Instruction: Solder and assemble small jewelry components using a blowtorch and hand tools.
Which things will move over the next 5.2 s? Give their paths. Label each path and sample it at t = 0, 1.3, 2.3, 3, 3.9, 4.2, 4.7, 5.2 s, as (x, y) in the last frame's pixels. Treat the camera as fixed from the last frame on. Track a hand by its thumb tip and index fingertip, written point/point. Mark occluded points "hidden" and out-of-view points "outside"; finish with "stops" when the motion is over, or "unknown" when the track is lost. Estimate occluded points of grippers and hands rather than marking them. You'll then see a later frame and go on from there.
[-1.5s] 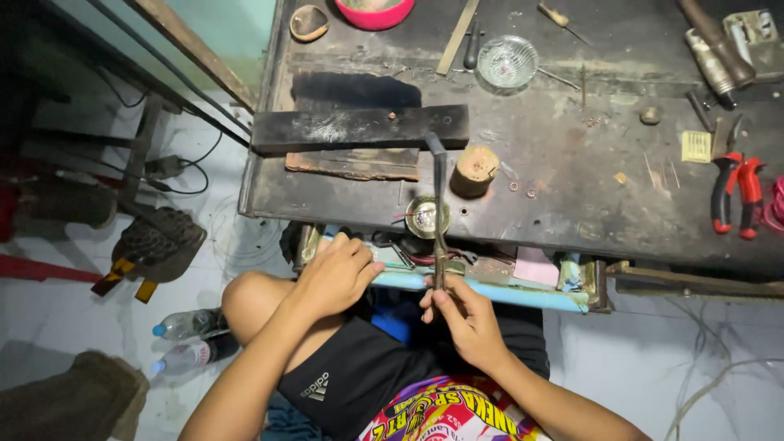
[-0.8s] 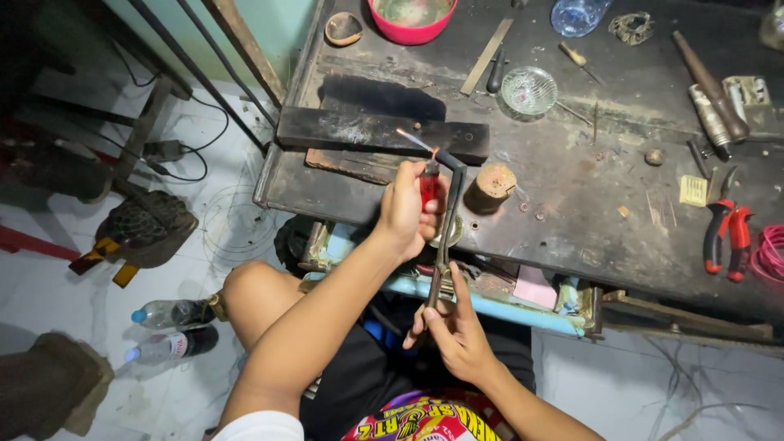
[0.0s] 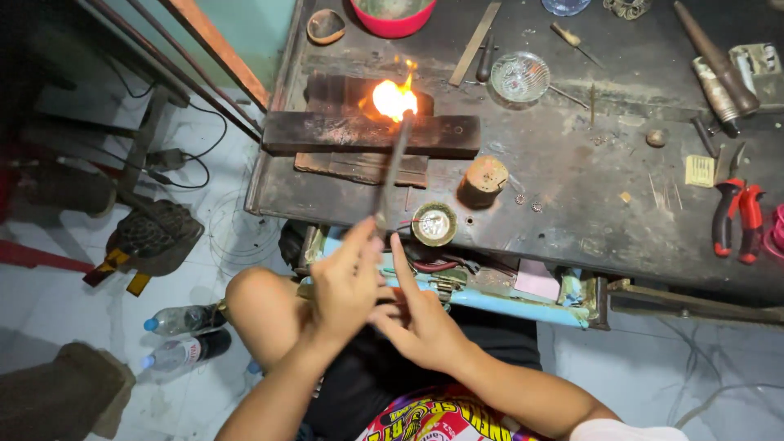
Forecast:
metal blowtorch with bent nozzle: (383, 211) (349, 195) (357, 194) (364, 202) (356, 199) (360, 190) (359, 188) (374, 196)
left hand: (375, 244)/(377, 222) (344, 226)/(337, 195) (347, 228)/(344, 197) (357, 236)/(353, 205) (347, 236)/(343, 203) (351, 225)/(347, 195) (349, 228)/(347, 195) (362, 231)/(364, 200)
right hand: (371, 319)/(398, 242) (514, 264)/(517, 242) (509, 264)/(511, 244) stops

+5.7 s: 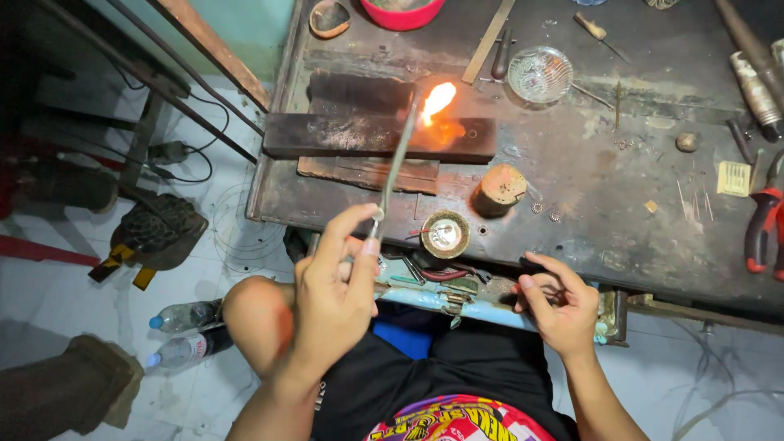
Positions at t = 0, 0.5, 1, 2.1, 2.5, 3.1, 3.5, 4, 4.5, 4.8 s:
metal blowtorch with bent nozzle: (382, 208) (371, 202) (377, 213) (366, 205) (363, 208) (367, 209) (357, 204) (375, 213) (362, 208) (359, 205)
left hand: (370, 245)/(373, 211) (357, 244)/(359, 208) (363, 255)/(364, 219) (356, 244)/(356, 208) (346, 248)/(351, 209) (356, 246)/(356, 214) (341, 242)/(346, 207) (358, 253)/(362, 218) (347, 248)/(352, 214) (347, 244)/(347, 211)

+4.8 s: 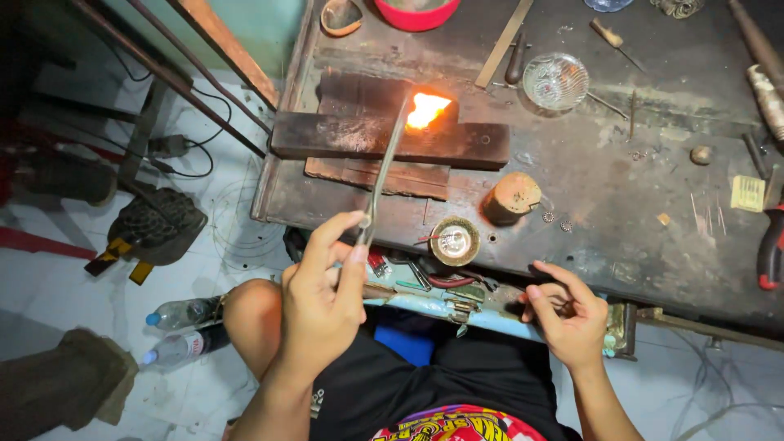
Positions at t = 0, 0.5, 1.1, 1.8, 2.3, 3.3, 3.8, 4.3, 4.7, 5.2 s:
metal blowtorch with bent nozzle: (372, 212) (377, 223) (371, 215) (387, 227) (374, 219) (382, 229) (366, 220) (364, 224) (367, 221) (369, 217)
left hand: (359, 252)/(360, 218) (365, 268)/(363, 232) (360, 256)/(355, 220) (371, 268)/(371, 239) (360, 258)/(359, 230) (367, 272)/(364, 244) (355, 260)/(350, 231) (356, 262)/(347, 236) (358, 260)/(352, 233) (361, 255)/(353, 230)

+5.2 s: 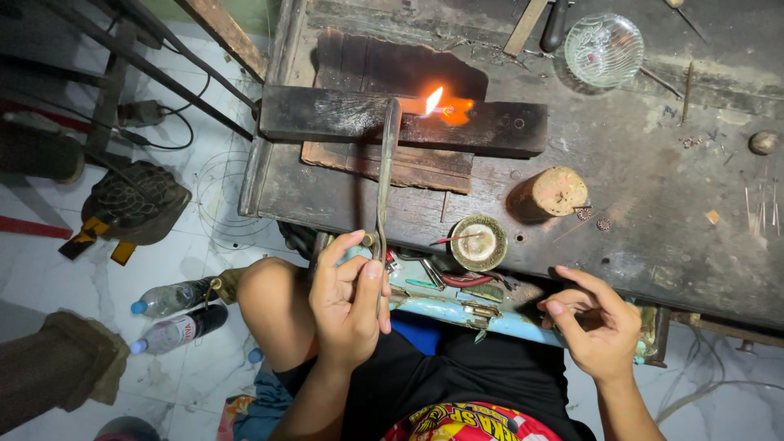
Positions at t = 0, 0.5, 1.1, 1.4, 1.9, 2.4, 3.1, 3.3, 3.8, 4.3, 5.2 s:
metal blowtorch with bent nozzle: (381, 220) (386, 217) (390, 217) (440, 239) (464, 229) (466, 228) (469, 232) (468, 228) (466, 226) (468, 232) (465, 224)
left hand: (373, 266)/(362, 236) (377, 261)/(369, 232) (380, 260)/(372, 229) (423, 294)/(422, 268) (444, 284)/(465, 260) (448, 279)/(470, 254) (450, 284)/(472, 261) (446, 282)/(472, 258) (445, 277)/(469, 253) (451, 281)/(473, 258) (446, 275)/(470, 251)

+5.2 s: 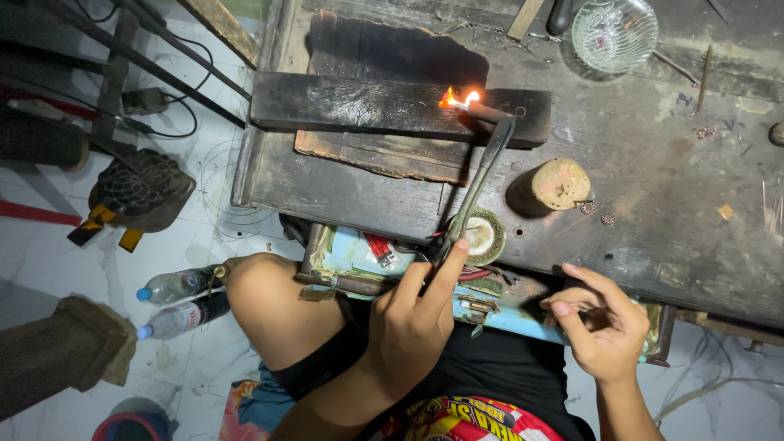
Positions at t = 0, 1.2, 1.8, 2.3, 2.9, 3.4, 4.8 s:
metal blowtorch with bent nozzle: (462, 218) (461, 221) (463, 222) (460, 218) (456, 217) (454, 215) (369, 223)
left hand: (441, 270)/(466, 246) (444, 274)/(464, 249) (439, 274)/(466, 249) (437, 270)/(463, 246) (440, 266)/(459, 243) (436, 264)/(458, 242) (362, 270)/(351, 241)

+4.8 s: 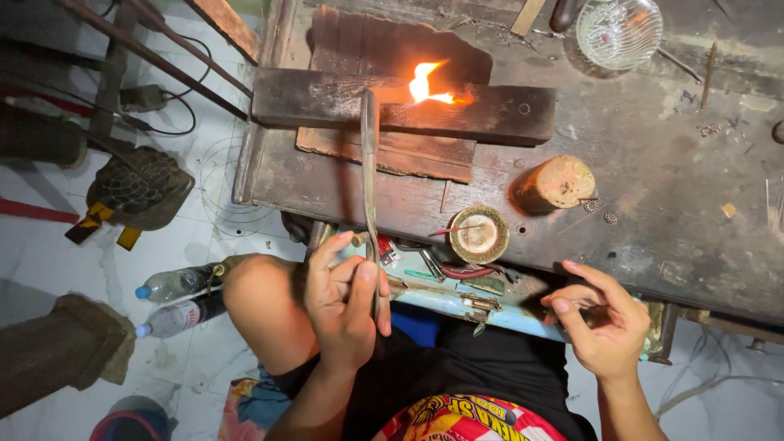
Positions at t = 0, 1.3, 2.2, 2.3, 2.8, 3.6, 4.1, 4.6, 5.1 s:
metal blowtorch with bent nozzle: (371, 220) (428, 218) (459, 217) (458, 217) (457, 216) outside (205, 34) hidden hidden
left hand: (365, 267)/(353, 239) (416, 264)/(416, 238) (436, 264)/(463, 243) (437, 264)/(462, 244) (432, 264)/(460, 243) outside (186, 84)/(195, 20) (262, 82)/(257, 72) (189, 141)/(169, 139)
right hand: (557, 296)/(568, 264) (560, 297)/(570, 264) (559, 296)/(570, 266) (559, 296)/(570, 266) (559, 297)/(569, 265) (542, 308)/(549, 286) (533, 314)/(540, 298) (507, 339)/(516, 300) (498, 332)/(499, 306)

